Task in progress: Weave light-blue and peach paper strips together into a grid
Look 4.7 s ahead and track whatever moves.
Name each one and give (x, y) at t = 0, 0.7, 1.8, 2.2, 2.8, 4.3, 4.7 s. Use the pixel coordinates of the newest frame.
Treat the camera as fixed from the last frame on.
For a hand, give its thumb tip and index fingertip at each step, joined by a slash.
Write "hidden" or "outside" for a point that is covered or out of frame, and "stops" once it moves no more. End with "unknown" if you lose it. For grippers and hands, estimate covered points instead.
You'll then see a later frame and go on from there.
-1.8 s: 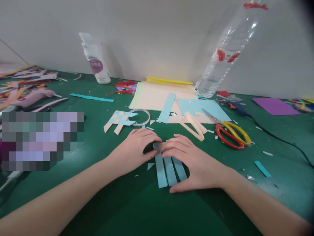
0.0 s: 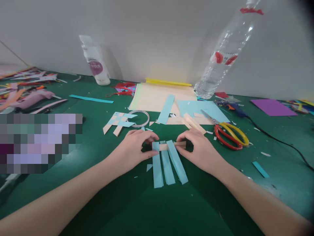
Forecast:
woven light-blue and peach paper strips: (168, 161) (167, 144) (166, 147) (165, 152) (166, 148) (166, 143) (162, 151)
left hand: (158, 151)/(157, 142) (157, 138)/(156, 130) (158, 142)/(157, 136) (157, 143)/(158, 139) (155, 141)/(154, 142) (158, 139)/(154, 134) (156, 139)/(155, 138)
right hand: (178, 146)/(179, 145) (183, 134)/(179, 135) (187, 136)/(184, 140) (183, 142)/(181, 145) (188, 137)/(184, 141) (188, 138)/(183, 141) (184, 141)/(179, 145)

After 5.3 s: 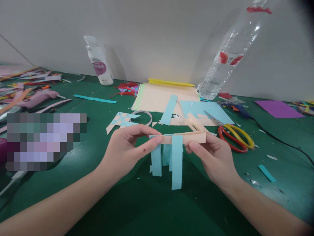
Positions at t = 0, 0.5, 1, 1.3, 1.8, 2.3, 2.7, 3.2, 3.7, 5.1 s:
woven light-blue and peach paper strips: (168, 154) (168, 155) (170, 155) (171, 156) (170, 159) (171, 159) (172, 160) (170, 159) (171, 159) (173, 160)
left hand: (160, 138)/(161, 139) (162, 139)/(162, 142) (164, 144)/(165, 145) (165, 147)/(167, 148) (166, 148)/(169, 147) (166, 148)/(168, 150) (168, 151)/(169, 152) stops
right hand: (190, 144)/(185, 141) (170, 165)/(166, 149) (171, 161)/(166, 153) (172, 158)/(165, 150) (173, 160)/(169, 149) (173, 161)/(168, 151) (174, 159)/(168, 152) (174, 159)/(167, 152) (172, 161)/(165, 153) (179, 155)/(174, 152)

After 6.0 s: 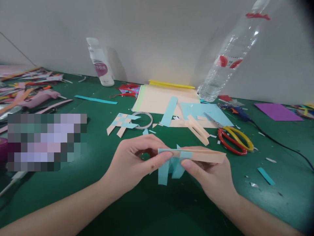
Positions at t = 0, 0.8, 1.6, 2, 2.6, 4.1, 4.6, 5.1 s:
woven light-blue and peach paper strips: (175, 163) (173, 169) (165, 168) (170, 171) (169, 168) (171, 163) stops
left hand: (169, 155)/(171, 158) (172, 153)/(167, 159) (166, 148)/(161, 152) (169, 152)/(168, 157) (171, 157)/(172, 163) (167, 146)/(165, 149) (167, 148)/(166, 150) (170, 146)/(166, 150)
right hand: (180, 162)/(180, 152) (182, 154)/(181, 156) (182, 154)/(176, 146) (176, 161)/(176, 146) (180, 159)/(176, 156) (178, 150)/(173, 149) (178, 152)/(174, 151) (186, 144)/(184, 133)

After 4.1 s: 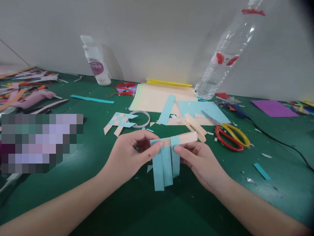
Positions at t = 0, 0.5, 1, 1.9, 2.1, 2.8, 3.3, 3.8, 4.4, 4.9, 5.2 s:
woven light-blue and peach paper strips: (167, 161) (167, 160) (166, 160) (166, 170) (167, 172) (165, 171) (162, 167) stops
left hand: (162, 144)/(160, 147) (162, 146)/(161, 148) (165, 144)/(161, 148) (165, 148)/(166, 150) (163, 147)/(163, 153) (159, 148)/(158, 153) (155, 143)/(154, 145) (157, 148)/(158, 151) (159, 146)/(161, 148) (154, 141)/(156, 143) (151, 138)/(154, 139)
right hand: (173, 148)/(168, 147) (173, 150)/(170, 149) (180, 142)/(179, 131) (174, 148)/(173, 146) (173, 149)/(172, 150) (173, 151)/(167, 143) (177, 154)/(163, 153) (175, 155)/(163, 155) (200, 127)/(197, 125) (198, 128)/(198, 125) (197, 130)/(198, 131)

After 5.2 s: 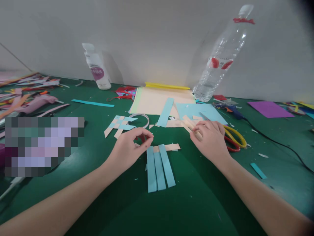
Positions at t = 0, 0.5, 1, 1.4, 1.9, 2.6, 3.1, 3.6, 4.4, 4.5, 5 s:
woven light-blue and peach paper strips: (160, 166) (160, 166) (160, 166) (160, 167) (163, 168) stops
folded peach paper strip: (192, 128) (191, 128) (185, 128) (185, 128) (184, 130) (183, 131) (182, 131) (182, 131) (169, 146) (169, 146) (172, 139)
left hand: (150, 140)/(152, 140) (151, 142)/(154, 141) (142, 140)/(151, 137) (144, 138)/(151, 137) (146, 140)/(152, 142) (163, 158)/(164, 158) (163, 160)/(167, 158) (163, 157)/(167, 152) (158, 153)/(160, 154) (159, 153)/(161, 155) (158, 150)/(159, 150)
right hand: (193, 132)/(195, 133) (191, 130)/(192, 131) (189, 131)/(188, 133) (189, 132)/(187, 134) (187, 133)/(186, 135) (186, 133)/(185, 135) (187, 134)/(185, 137) (187, 134)/(186, 138) (176, 147)/(175, 152) (176, 147)/(175, 151) (180, 141)/(179, 145)

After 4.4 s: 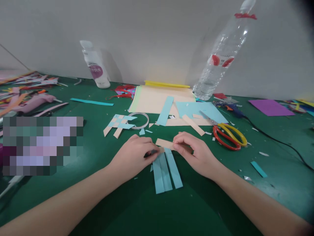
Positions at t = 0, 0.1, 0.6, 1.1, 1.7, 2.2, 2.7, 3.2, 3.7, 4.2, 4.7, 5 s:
woven light-blue and peach paper strips: (166, 168) (166, 169) (165, 168) (165, 167) (165, 166) (165, 160) stops
folded peach paper strip: (169, 145) (169, 144) (172, 138) (174, 138) (173, 137) (172, 137) (172, 141) (162, 149) (140, 147) (137, 131) (137, 136) (119, 142)
left hand: (158, 152)/(160, 153) (158, 152)/(160, 154) (158, 149)/(158, 149) (152, 139)/(152, 146) (151, 141)/(151, 151) (150, 139)/(151, 148) (156, 144)/(159, 145) (159, 146)/(159, 154) (142, 125)/(146, 126) (142, 125)/(147, 125) (137, 128)/(138, 140) (122, 129)/(127, 128)
right hand: (176, 146)/(175, 151) (176, 145)/(175, 150) (180, 140)/(179, 144) (179, 141)/(178, 144) (178, 141)/(178, 144) (178, 141)/(175, 143) (178, 144)/(175, 148) (170, 158)/(167, 157) (179, 139)/(176, 138) (181, 137)/(178, 136) (183, 139)/(179, 139) (183, 139)/(178, 139)

